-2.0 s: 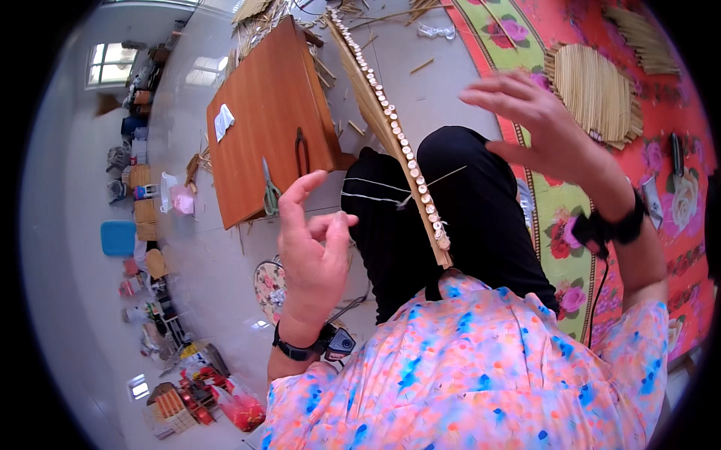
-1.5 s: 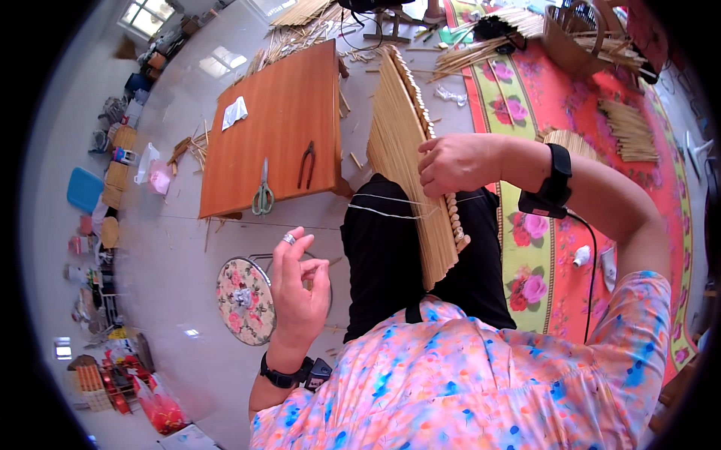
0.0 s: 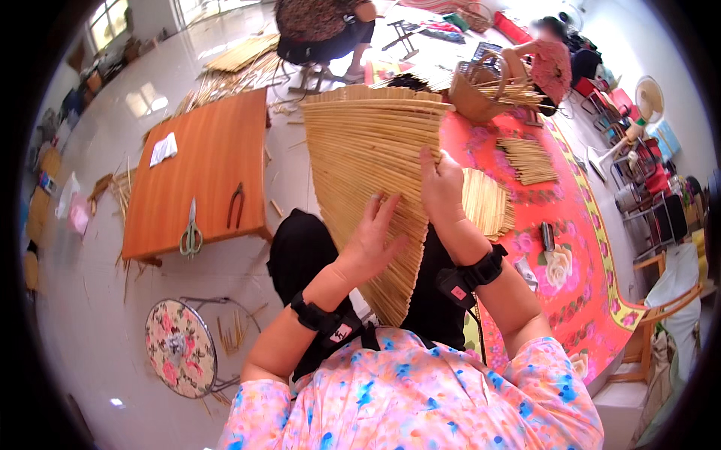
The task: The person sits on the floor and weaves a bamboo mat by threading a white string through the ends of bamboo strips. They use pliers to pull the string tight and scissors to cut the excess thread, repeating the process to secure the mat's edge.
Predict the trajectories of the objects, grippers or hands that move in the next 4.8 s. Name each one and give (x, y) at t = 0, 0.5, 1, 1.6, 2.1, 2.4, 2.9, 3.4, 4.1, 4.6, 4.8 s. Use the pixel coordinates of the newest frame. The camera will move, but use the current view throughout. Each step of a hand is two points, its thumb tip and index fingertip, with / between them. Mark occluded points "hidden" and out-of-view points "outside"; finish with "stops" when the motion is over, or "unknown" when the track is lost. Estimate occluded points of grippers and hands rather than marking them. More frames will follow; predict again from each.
fan-shaped bamboo mat: (374, 186) (351, 177) (363, 167) (356, 167) (363, 169) (357, 172) (356, 164) (360, 162) (380, 176) (354, 175) (339, 176)
dark red-handled pliers: (235, 204) (239, 198) (270, 177) (387, 178) (349, 179) (330, 215) (228, 203) (239, 205) stops
white string: hidden hidden hidden hidden (372, 139) (372, 162) (374, 157) (374, 157) (398, 136) (413, 147) (417, 142)
thin metal needle: hidden hidden hidden hidden (340, 162) (332, 186) hidden hidden (377, 150) hidden hidden
left hand: (402, 235)/(394, 193) (250, 209)/(239, 200) (272, 191)/(277, 194) (387, 214)/(381, 207) (359, 214)/(351, 212) (324, 249)/(317, 248) (237, 212)/(229, 210) (287, 168)/(282, 154) (365, 155)/(361, 151) (384, 154)/(365, 126) (358, 122)/(346, 107)
right hand: (428, 144)/(424, 157) (420, 144)/(426, 170) (419, 145)/(420, 172) (415, 140)/(412, 164) (418, 139)/(416, 161) (415, 141)/(416, 164) (408, 143)/(412, 167) (411, 150)/(414, 176) (391, 153)/(384, 158) (421, 160)/(420, 156) (431, 151)/(431, 148)

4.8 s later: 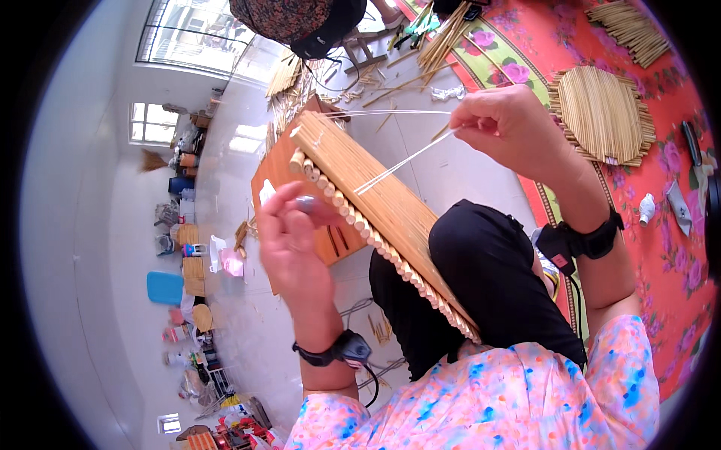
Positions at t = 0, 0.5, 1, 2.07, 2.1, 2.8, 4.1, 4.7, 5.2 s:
fan-shaped bamboo mat: (381, 214) (381, 214) (381, 214) (372, 215) (373, 214) (356, 222) (353, 213) (353, 205) (357, 213)
white string: (408, 160) (306, 68) (314, 37) hidden hidden (327, 238) hidden hidden (282, 273)
left hand: (307, 203)/(295, 180) (307, 102)/(312, 94) (265, 67)/(265, 37) (312, 245)/(309, 225) (313, 245)/(311, 227) (341, 237)/(348, 225) (375, 227)/(354, 198) (356, 215)/(357, 212) (250, 298)/(250, 303)
right hand: (462, 130)/(461, 123) (282, 41)/(284, 36) (349, 33)/(344, 25) (369, 190)/(362, 184) (369, 188)/(362, 184) (374, 164)/(380, 168) (409, 163)/(384, 166) stops

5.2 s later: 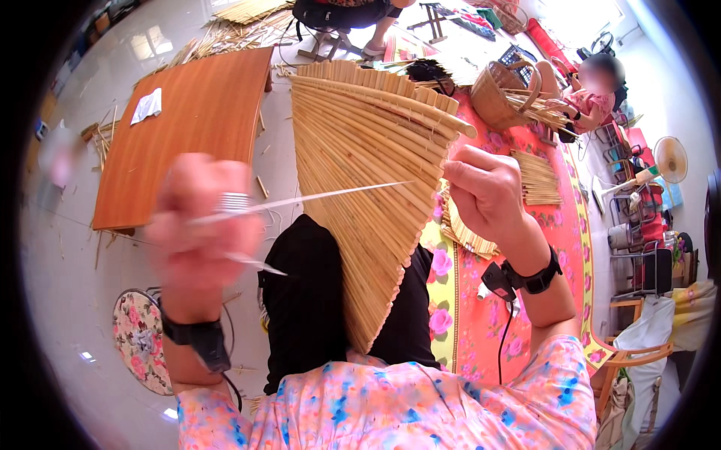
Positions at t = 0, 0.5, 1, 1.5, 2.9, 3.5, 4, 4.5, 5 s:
fan-shaped bamboo mat: (372, 180) (368, 190) (370, 189) (360, 191) (406, 211) stops
white string: (321, 196) (227, 225) (402, 176) (211, 173) (409, 181) (409, 195) (424, 207) (436, 225) (430, 209)
thin metal needle: (259, 265) (178, 263) (116, 259) (75, 253) hidden hidden hidden hidden hidden
left hand: (185, 211)/(170, 223) (143, 191)/(141, 163) (389, 173)/(392, 164) unknown
right hand: (450, 176)/(435, 166) (444, 176)/(428, 164) (447, 179)/(431, 166) (445, 180)/(427, 172) (443, 178)/(437, 169) (451, 219)/(473, 182) (465, 283)/(450, 218) (444, 284)/(424, 220) (447, 231)/(458, 190)

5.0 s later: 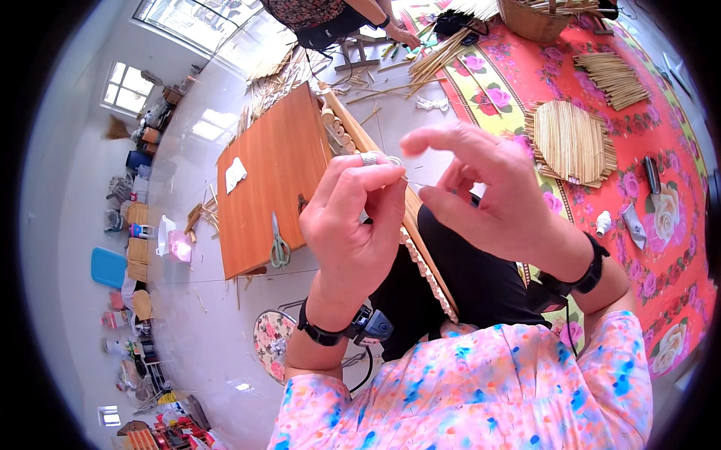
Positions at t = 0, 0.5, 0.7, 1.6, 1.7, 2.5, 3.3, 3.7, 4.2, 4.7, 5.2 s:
white string: (401, 171) (390, 162) (387, 158) (384, 165) (383, 163) (415, 230) (375, 180) (372, 194) (389, 211) (380, 192) (386, 161)
thin metal needle: hidden hidden hidden hidden hidden hidden (390, 192) (395, 223) (391, 228) (387, 235) (422, 214)
left hand: (401, 178)/(396, 174) (397, 179)/(392, 176) (399, 175)/(395, 169) (383, 182)/(376, 176) (384, 181)/(375, 176) (385, 185)/(381, 183) (366, 188)/(356, 176) (375, 238)/(363, 234) (383, 250)/(381, 242) (357, 232)/(360, 227) (412, 229)/(408, 193)
right hand: (439, 182)/(414, 143) (427, 182)/(430, 169) (416, 181)/(416, 166) (429, 168)/(419, 154) (429, 178)/(426, 166) (418, 155)/(421, 147) (401, 197)/(395, 198) (404, 227)/(394, 224) (406, 249)/(399, 242) (409, 236)/(401, 230) (430, 211)/(423, 208)

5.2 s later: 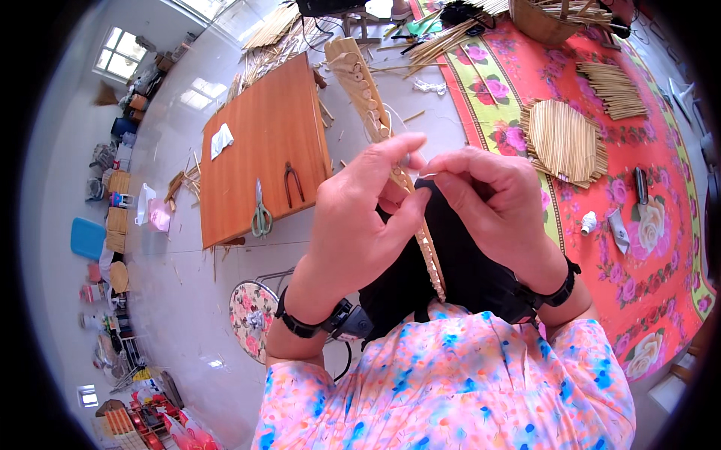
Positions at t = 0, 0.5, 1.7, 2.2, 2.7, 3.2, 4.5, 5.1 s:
fan-shaped bamboo mat: (400, 171) (400, 171) (369, 141) (356, 141) (357, 135) (364, 136) (354, 140) (359, 142)
white string: (397, 118) (442, 108) (395, 131) (397, 120) (397, 123) (409, 125) (389, 128) (277, 162)
thin metal needle: (428, 175) hidden hidden hidden hidden hidden hidden (242, 190)
left hand: (416, 191)/(416, 153) (339, 132)/(332, 110) (372, 132)/(363, 117) (389, 138)/(382, 136) (394, 137)/(376, 127) (396, 147)/(384, 135) (382, 139)/(376, 124) (176, 207)/(184, 213)
right hand: (437, 173)/(431, 170) (518, 91)/(513, 76) (406, 94)/(403, 98) (420, 80)/(417, 85) (423, 84)/(415, 90) (439, 90)/(418, 91) (438, 93)/(411, 91) (432, 96)/(420, 93)

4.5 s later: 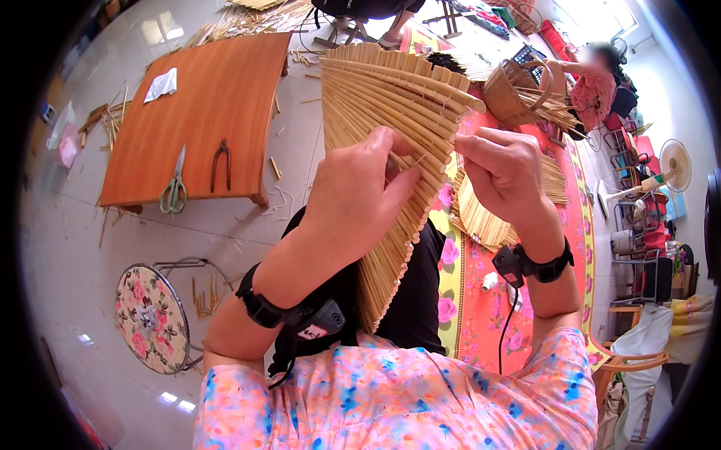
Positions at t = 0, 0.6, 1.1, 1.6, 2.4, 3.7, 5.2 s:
fan-shaped bamboo mat: (389, 163) (388, 166) (392, 168) (387, 165) (385, 162) (380, 150) (380, 191)
white string: (415, 164) (325, 152) (374, 158) (405, 163) (391, 184) (369, 172) hidden
left hand: (404, 171)/(401, 153) (134, 145)/(141, 161) (382, 169)/(368, 141) (404, 172)/(398, 178) (345, 210)/(336, 214) (359, 242)/(342, 234) unknown
right hand: (469, 155)/(451, 142) (464, 154)/(453, 146) (462, 157)/(445, 149) (466, 157)/(449, 151) (427, 162)/(444, 140) (443, 139)/(452, 163) (274, 258)/(271, 259)

